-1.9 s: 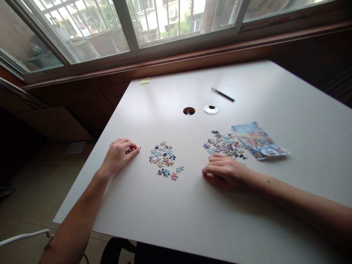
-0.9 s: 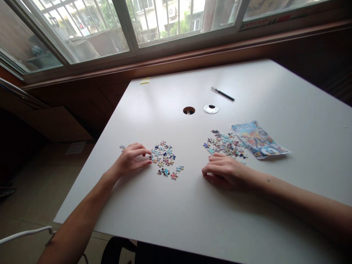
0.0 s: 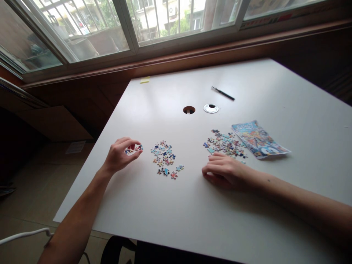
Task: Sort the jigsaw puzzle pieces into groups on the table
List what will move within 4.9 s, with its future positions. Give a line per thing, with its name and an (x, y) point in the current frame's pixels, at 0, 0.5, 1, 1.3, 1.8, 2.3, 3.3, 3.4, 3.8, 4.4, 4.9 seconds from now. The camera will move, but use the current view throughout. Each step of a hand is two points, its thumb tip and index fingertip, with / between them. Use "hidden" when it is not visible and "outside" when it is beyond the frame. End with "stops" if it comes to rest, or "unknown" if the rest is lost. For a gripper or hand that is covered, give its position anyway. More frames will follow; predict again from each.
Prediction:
blue and white puzzle piece: (141, 147) (141, 155) (134, 152) hidden hidden hidden hidden hidden hidden hidden hidden
pastel multicolored puzzle piece: (156, 161) (156, 161) (156, 161) (156, 161) (156, 161) (155, 160) (132, 140) (133, 140) (138, 144) stops
left hand: (141, 150)/(141, 146) (139, 156)/(141, 153) (132, 154)/(138, 153) (137, 154)/(141, 153) (153, 162)/(154, 160) (154, 160)/(155, 161) (129, 141)/(130, 144) (129, 141)/(130, 144) (136, 147)/(139, 148) (148, 158)/(150, 158) (159, 173)/(158, 172)

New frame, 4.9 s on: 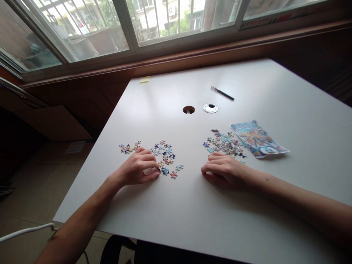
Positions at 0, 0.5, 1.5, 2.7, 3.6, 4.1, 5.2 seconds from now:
dark patterned puzzle piece: (161, 171) (160, 169) (160, 168) (153, 163) (137, 154) stops
turquoise puzzle piece with dark tips: (166, 171) (165, 172) (163, 177) (163, 177) (163, 177) (164, 176) (135, 148)
left hand: (158, 173)/(158, 171) (157, 170)/(159, 170) (157, 169)/(157, 171) (150, 163)/(150, 163) (135, 153)/(135, 155) (162, 179)/(166, 175) (137, 151)/(139, 148)

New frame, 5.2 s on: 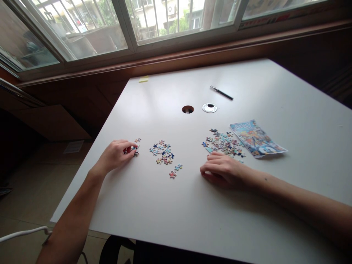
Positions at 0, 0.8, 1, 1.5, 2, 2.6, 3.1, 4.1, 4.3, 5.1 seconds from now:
orange patterned puzzle piece: (159, 161) (160, 162) (157, 162) (156, 161) (135, 153) hidden hidden hidden hidden hidden
left hand: (136, 150)/(137, 148) (157, 166)/(162, 163) (156, 164)/(158, 164) (156, 163)/(157, 162) (136, 148)/(136, 151) (143, 151)/(150, 150) (152, 158)/(159, 156) (151, 160)/(156, 161) (152, 161)/(155, 163) (150, 159)/(152, 159)

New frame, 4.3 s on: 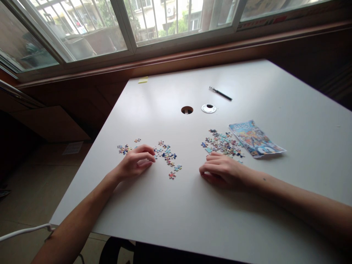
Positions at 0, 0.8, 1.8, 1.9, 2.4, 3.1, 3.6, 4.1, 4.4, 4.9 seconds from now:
light blue puzzle piece: hidden (155, 157) (155, 157) (155, 157) (155, 157) (156, 159) (133, 146) (133, 147) hidden hidden
left hand: (151, 162)/(154, 164) (150, 160)/(151, 160) (135, 150)/(134, 149) (137, 151)/(137, 149) (152, 159)/(154, 156) (155, 161)/(155, 159) (135, 148)/(133, 146) (136, 148)/(135, 147) (148, 154)/(154, 148) (152, 156)/(160, 150)

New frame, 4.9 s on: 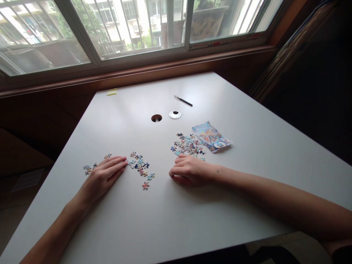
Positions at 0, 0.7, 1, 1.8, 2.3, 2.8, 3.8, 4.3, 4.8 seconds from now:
navy and white puzzle piece: (126, 163) (123, 169) (108, 163) hidden hidden hidden hidden hidden hidden
reddish puzzle piece: hidden hidden (143, 174) (143, 174) (143, 174) (140, 174) (138, 175) stops
left hand: (121, 171)/(129, 163) (120, 171)/(121, 167) (107, 165)/(108, 162) (134, 193)/(143, 191) (132, 187)/(143, 183) (131, 184)/(143, 180) (130, 180)/(139, 178) (131, 178)/(137, 174) (132, 178)/(138, 174)

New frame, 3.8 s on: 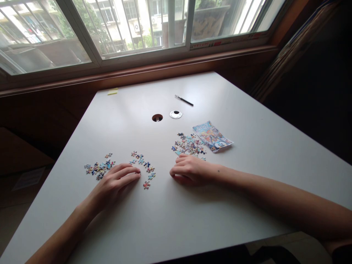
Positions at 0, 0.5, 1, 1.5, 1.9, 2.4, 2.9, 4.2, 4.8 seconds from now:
reddish puzzle piece: (139, 174) (137, 176) (138, 176) (134, 175) (92, 154) hidden hidden hidden hidden
left hand: (131, 179)/(140, 177) (132, 177)/(138, 174) (133, 177)/(139, 173) (128, 175)/(134, 174) (92, 159)/(94, 156) (116, 169)/(119, 165) (128, 172)/(131, 171) (111, 174)/(110, 171) (95, 160)/(94, 158)

